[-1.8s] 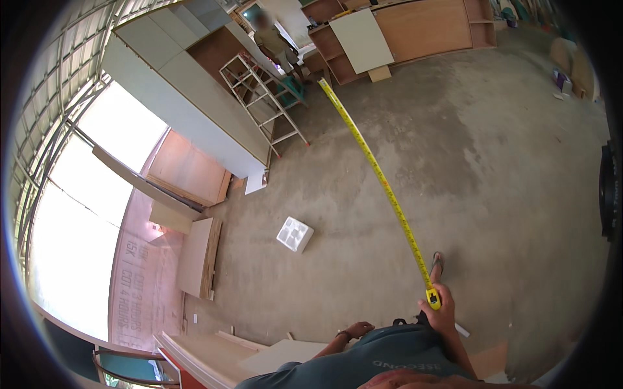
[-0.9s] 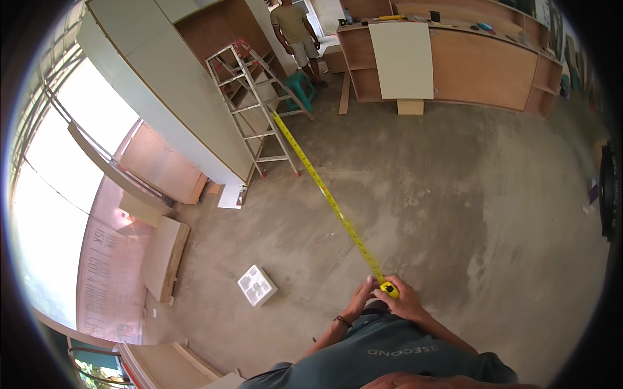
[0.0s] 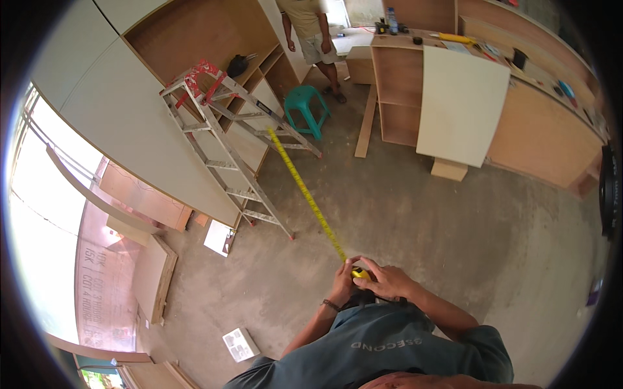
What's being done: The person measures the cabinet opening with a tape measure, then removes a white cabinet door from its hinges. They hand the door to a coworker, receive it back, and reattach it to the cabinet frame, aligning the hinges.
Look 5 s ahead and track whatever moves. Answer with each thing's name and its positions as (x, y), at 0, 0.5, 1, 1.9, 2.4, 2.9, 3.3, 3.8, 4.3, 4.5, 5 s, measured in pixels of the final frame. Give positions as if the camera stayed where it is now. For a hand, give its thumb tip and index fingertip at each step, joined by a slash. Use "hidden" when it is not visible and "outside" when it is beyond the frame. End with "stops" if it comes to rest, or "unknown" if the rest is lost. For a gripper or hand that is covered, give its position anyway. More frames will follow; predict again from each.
yellow tape measure: (360, 275) (308, 163) (291, 114) (260, 59) (222, 22) outside outside outside outside outside outside
left hand: (348, 261)/(360, 260) (298, 150)/(308, 154) (282, 108)/(290, 111) (256, 55)/(261, 57) (219, 25)/(219, 28) outside stops
right hand: (359, 283)/(364, 259) (345, 158)/(350, 153) (333, 106)/(337, 105) (269, 38)/(268, 39) (227, 9)/(227, 11) outside stops

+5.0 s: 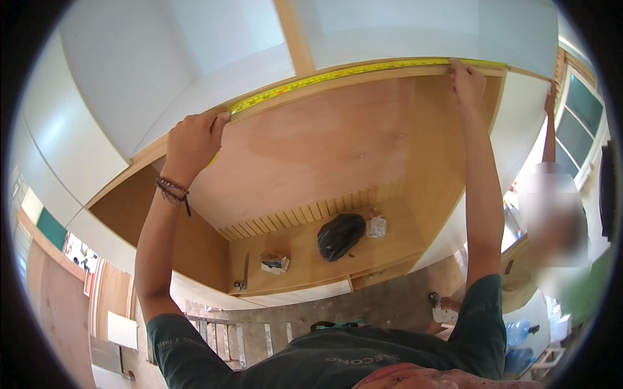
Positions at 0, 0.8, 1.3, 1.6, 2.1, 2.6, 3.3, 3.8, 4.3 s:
yellow tape measure: (211, 159) (205, 222) (141, 225) (133, 222) (126, 206) (132, 199) (131, 195) (118, 204) (117, 204)
left hand: (226, 114)/(216, 127) (211, 184)/(205, 194) (149, 196)/(144, 203) (142, 193)/(136, 202) (135, 179)/(128, 186) (141, 172)/(136, 178) (141, 170)/(137, 173) (130, 175)/(127, 184) (124, 176)/(121, 185)
right hand: (453, 59)/(453, 70) (369, 52)/(368, 61) (335, 69)/(328, 79) (315, 76)/(316, 88) (310, 80)/(325, 73) (315, 77)/(329, 76) (319, 76)/(331, 69) (329, 73)/(341, 70) (333, 70)/(347, 68)

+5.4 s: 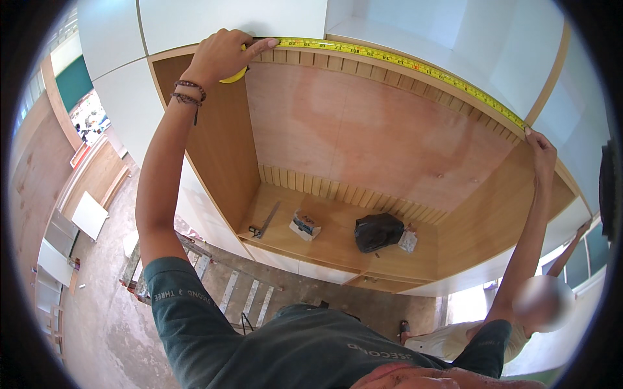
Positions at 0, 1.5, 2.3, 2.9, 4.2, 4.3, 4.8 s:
yellow tape measure: (234, 74) (240, 76) (235, 239) (217, 272) (244, 257) (246, 265) (259, 294)
white hinged cabinet door: (234, 16) (234, 16) (234, 16) outside outside outside outside
left hand: (276, 45)/(248, 56) (276, 47)/(251, 56) (242, 213)/(241, 220) (221, 273)/(233, 274) (250, 266)/(254, 264) (254, 266)/(258, 267) (250, 268)/(260, 278)
right hand: (528, 130)/(527, 132) (527, 132)/(526, 133) (478, 71)/(478, 69) (316, 13)/(337, 16) (316, 27)/(333, 21) (316, 27)/(333, 21) (320, 24)/(334, 22)

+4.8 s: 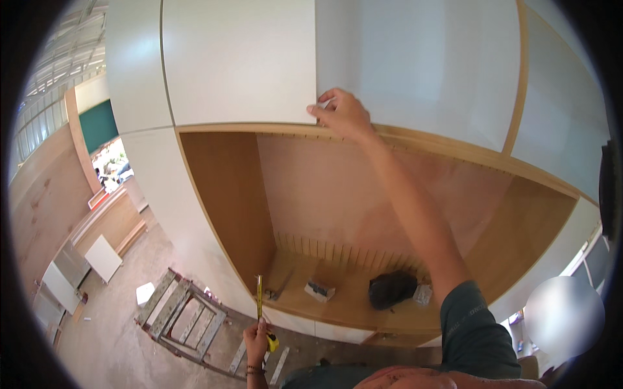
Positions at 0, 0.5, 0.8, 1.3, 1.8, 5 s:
yellow tape measure: (272, 342) (272, 345) (280, 350) (302, 365) (327, 363) hidden
white hinged cabinet door: (238, 60) (240, 88) (244, 94) (242, 94) (257, 65) hidden
left hand: (263, 319)/(273, 328) (270, 324)/(278, 333) (291, 329)/(293, 336) (323, 357)/(320, 357) (323, 357)/(317, 358) (408, 233)/(381, 200)
right hand: (312, 109)/(324, 104) (309, 106)/(320, 104) (311, 104)/(323, 102) (309, 105)/(322, 103) (324, 112)/(329, 106) (384, 380)/(386, 379)

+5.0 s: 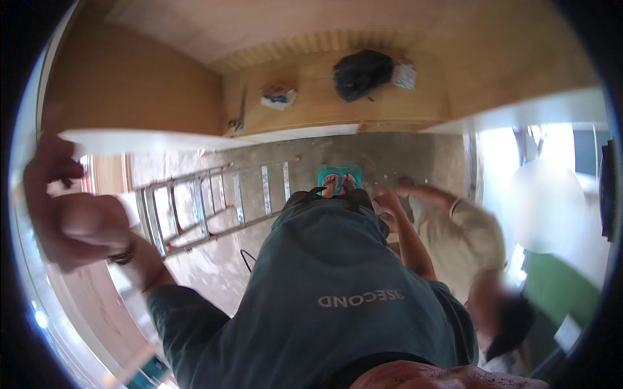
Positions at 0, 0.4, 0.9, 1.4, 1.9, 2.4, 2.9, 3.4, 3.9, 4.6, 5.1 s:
left hand: (62, 187)/(52, 115) (251, 203)/(247, 200) (288, 210)/(286, 209) (180, 202)/(168, 207) (163, 195)/(161, 205) (163, 200)/(158, 207) (163, 201)/(158, 208) (171, 206)/(168, 205) (171, 204)/(169, 202) (171, 200)/(169, 198) (168, 198)/(166, 197)
right hand: (374, 197)/(377, 195) (391, 188)/(391, 189) (384, 165)/(384, 166) (359, 152)/(363, 149) (95, 148)/(90, 142) (39, 144)/(32, 148) (35, 135)/(28, 137) (39, 137)/(32, 130) (39, 133)/(33, 127) (31, 198)/(28, 201) (47, 271)/(44, 272)

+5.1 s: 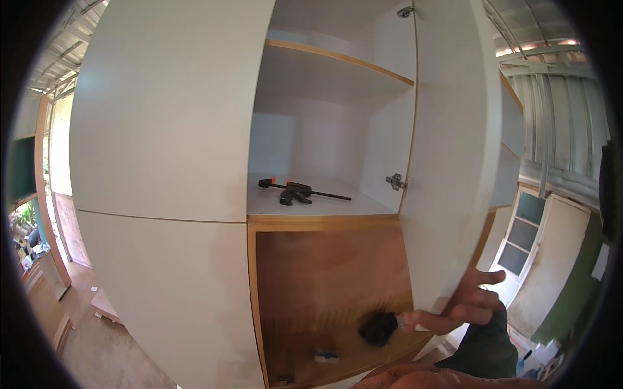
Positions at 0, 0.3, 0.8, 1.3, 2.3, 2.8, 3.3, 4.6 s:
white hinged cabinet door: (453, 156) (483, 157) (491, 153) (491, 176) (487, 217) (487, 217) (496, 209) (496, 228)
left hand: outside outside outside outside (322, 317)/(311, 300) (320, 227)/(322, 206) (319, 222)/(319, 208) (320, 236)/(320, 213)
right hand: (412, 323)/(418, 313) (468, 323)/(493, 298) (521, 284)/(541, 267) (530, 271)/(539, 260) (527, 266)/(528, 260) (530, 264)/(533, 259) (538, 247)/(546, 244) (543, 209)/(551, 222)

